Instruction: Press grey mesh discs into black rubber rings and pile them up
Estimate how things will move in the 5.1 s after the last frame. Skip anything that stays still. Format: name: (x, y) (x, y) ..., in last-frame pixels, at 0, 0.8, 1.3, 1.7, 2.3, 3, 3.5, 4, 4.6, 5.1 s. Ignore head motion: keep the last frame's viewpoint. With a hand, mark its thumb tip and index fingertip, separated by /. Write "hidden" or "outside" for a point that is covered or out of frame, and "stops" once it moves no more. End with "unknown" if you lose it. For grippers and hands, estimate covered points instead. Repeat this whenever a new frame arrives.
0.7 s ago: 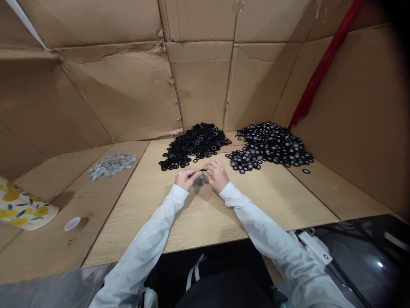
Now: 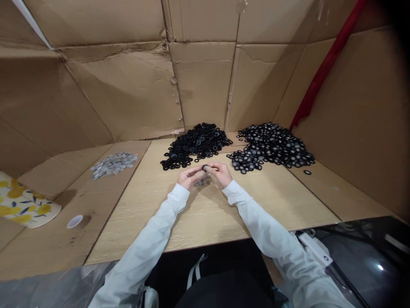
black rubber ring with grey mesh: (205, 168) (205, 171) (205, 171) (205, 172) (206, 171) (201, 170) (203, 170) (205, 171) (235, 161) hidden
left hand: (205, 175)/(204, 167) (205, 173)/(204, 171) (205, 174)/(204, 171) (206, 175)/(204, 173) (204, 173)/(202, 170) (203, 172)/(199, 170) (203, 174)/(201, 169) (204, 174)/(203, 171) (168, 170)/(169, 166) (169, 167)/(170, 165)
right hand: (205, 168)/(205, 169) (207, 173)/(203, 173) (206, 172)/(204, 174) (206, 173)/(204, 174) (206, 170)/(206, 174) (202, 175)/(201, 172) (204, 172)/(203, 173) (204, 173)/(204, 175) (236, 160)/(235, 158) (208, 183)/(210, 179)

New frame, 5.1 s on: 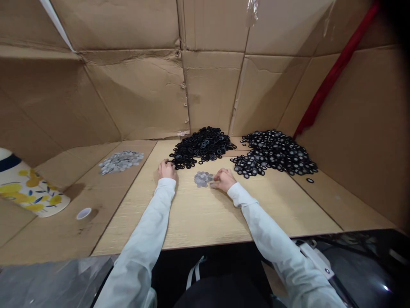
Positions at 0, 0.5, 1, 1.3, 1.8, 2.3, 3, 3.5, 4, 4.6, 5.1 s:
black rubber ring: (169, 163) (197, 167) (205, 174) (208, 174) (209, 177) (210, 174) stops
left hand: (174, 167)/(176, 165) (199, 169)/(197, 168) (205, 175)/(205, 175) (209, 178)/(207, 176) (210, 177)/(207, 176) (210, 176)/(209, 176) (212, 177)/(211, 179) (213, 180)/(211, 179) (212, 178)/(211, 177) (211, 177)/(209, 175) (209, 176)/(207, 173)
right hand: (211, 185)/(214, 181) (210, 186)/(209, 183) (208, 178)/(208, 176) (209, 178)/(209, 174) (208, 179)/(209, 178) (211, 177)/(209, 174) (210, 174)/(209, 176) (211, 176)/(211, 177) (209, 174)/(210, 177) stops

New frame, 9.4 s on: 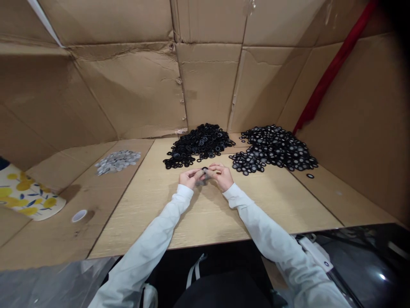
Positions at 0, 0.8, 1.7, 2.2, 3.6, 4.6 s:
black rubber ring: (205, 169) (208, 172) (217, 164) hidden hidden hidden
black rubber ring: hidden hidden hidden (166, 162) (199, 171) (202, 171)
left hand: (206, 171)/(203, 170) (206, 173)/(205, 171) (192, 169)/(192, 166) (171, 169)/(171, 167) (199, 170)/(197, 172) (203, 174)/(201, 171)
right hand: (206, 172)/(206, 171) (208, 172)/(208, 173) (220, 166)/(217, 164) (243, 163)/(239, 162) (200, 173)/(200, 172) (202, 173)/(202, 170)

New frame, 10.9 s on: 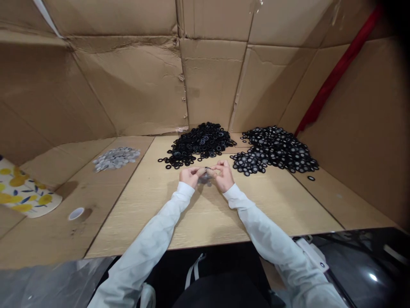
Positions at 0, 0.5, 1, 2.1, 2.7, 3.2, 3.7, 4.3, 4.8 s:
left hand: (206, 169)/(207, 170) (208, 174)/(209, 171) (206, 171)/(205, 170) (207, 168)/(205, 166) (209, 177)/(207, 170) (209, 174)/(209, 172) (210, 178)/(208, 171) (208, 171)/(205, 168) (210, 173)/(209, 173)

